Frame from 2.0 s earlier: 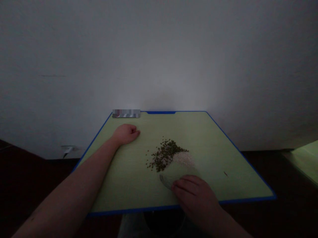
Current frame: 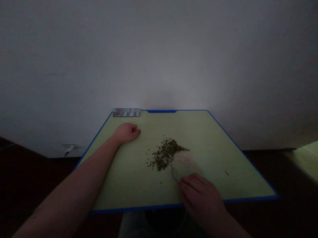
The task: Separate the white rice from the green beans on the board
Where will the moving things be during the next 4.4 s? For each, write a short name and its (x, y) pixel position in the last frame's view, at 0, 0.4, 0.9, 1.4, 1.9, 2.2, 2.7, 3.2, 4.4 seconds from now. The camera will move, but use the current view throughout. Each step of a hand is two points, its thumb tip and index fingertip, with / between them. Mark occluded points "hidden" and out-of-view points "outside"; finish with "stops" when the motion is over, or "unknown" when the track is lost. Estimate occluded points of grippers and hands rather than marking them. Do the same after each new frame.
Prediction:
clear plastic protractor: (178, 178) (175, 181) (172, 181) (174, 179) (172, 179) (172, 180) (164, 185) (160, 183) (173, 196)
right hand: (184, 186)/(178, 190) (182, 190)/(175, 194) (177, 188)/(171, 191) (181, 185)/(173, 187) (179, 187)/(172, 189) (182, 188)/(173, 188) (172, 185)/(168, 193) (166, 178)/(158, 176) (182, 190)/(173, 187)

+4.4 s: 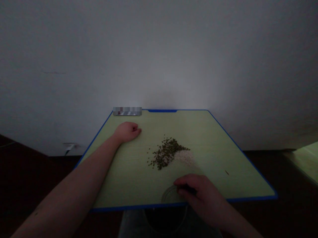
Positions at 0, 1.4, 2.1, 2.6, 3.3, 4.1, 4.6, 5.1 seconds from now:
clear plastic protractor: (173, 194) (174, 178) (175, 175) (181, 174) (182, 173) (180, 174) (184, 168) (183, 169)
right hand: (182, 189)/(174, 185) (180, 190)/(172, 187) (182, 183)/(173, 181) (188, 183)/(180, 180) (189, 180)/(181, 177) (187, 181)/(178, 179) (191, 175)/(182, 172) (191, 176)/(182, 174)

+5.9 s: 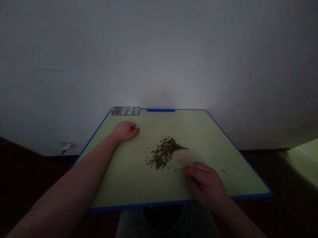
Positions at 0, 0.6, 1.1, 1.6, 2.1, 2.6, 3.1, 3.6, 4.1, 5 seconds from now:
clear plastic protractor: (180, 169) (173, 178) (173, 172) (171, 174) (167, 171) (160, 170) (154, 175) (160, 184) (166, 183) (171, 191)
right hand: (188, 173)/(180, 173) (181, 181)/(172, 182) (182, 174)/(173, 174) (178, 175)/(170, 176) (172, 173)/(164, 175) (166, 171)/(158, 171) (160, 169)/(150, 167) (166, 178)/(154, 177) (173, 178)/(162, 174) (179, 185)/(168, 181)

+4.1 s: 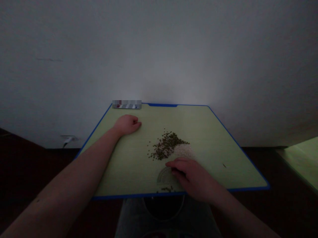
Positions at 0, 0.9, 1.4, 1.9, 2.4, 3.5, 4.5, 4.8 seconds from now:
clear plastic protractor: (167, 175) (173, 183) (171, 185) (185, 165) (166, 172) (174, 170) (185, 161) (181, 162)
right hand: (175, 171)/(164, 167) (181, 178)/(170, 174) (180, 183)/(168, 177) (193, 167)/(186, 161) (176, 174)/(165, 170) (184, 181)/(174, 174) (193, 169)/(185, 162) (189, 167)/(179, 163)

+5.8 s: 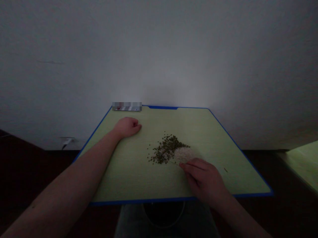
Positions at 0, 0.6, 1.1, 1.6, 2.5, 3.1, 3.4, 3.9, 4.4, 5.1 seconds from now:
clear plastic protractor: (179, 165) (179, 165) (175, 165) (173, 164) (178, 168) (177, 167) (173, 169) (179, 165) (173, 162) (172, 169)
right hand: (188, 170)/(178, 166) (188, 168)/(179, 166) (184, 168)/(174, 166) (181, 166)/(172, 165) (186, 168)/(177, 162) (186, 168)/(176, 161) (181, 170)/(172, 162) (188, 167)/(178, 161) (182, 162)/(172, 156) (181, 169)/(171, 165)

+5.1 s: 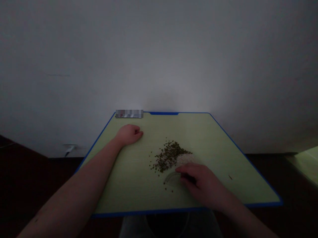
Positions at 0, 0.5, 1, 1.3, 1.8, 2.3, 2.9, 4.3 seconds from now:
clear plastic protractor: (174, 178) (161, 181) (167, 195) (171, 200) (156, 201) (176, 204) (178, 180) (158, 163)
right hand: (183, 177)/(174, 173) (169, 178)/(158, 175) (176, 191)/(163, 188) (181, 196)/(169, 192) (165, 194)/(150, 193) (186, 198)/(174, 198) (188, 194)/(174, 184) (164, 164)/(155, 159)

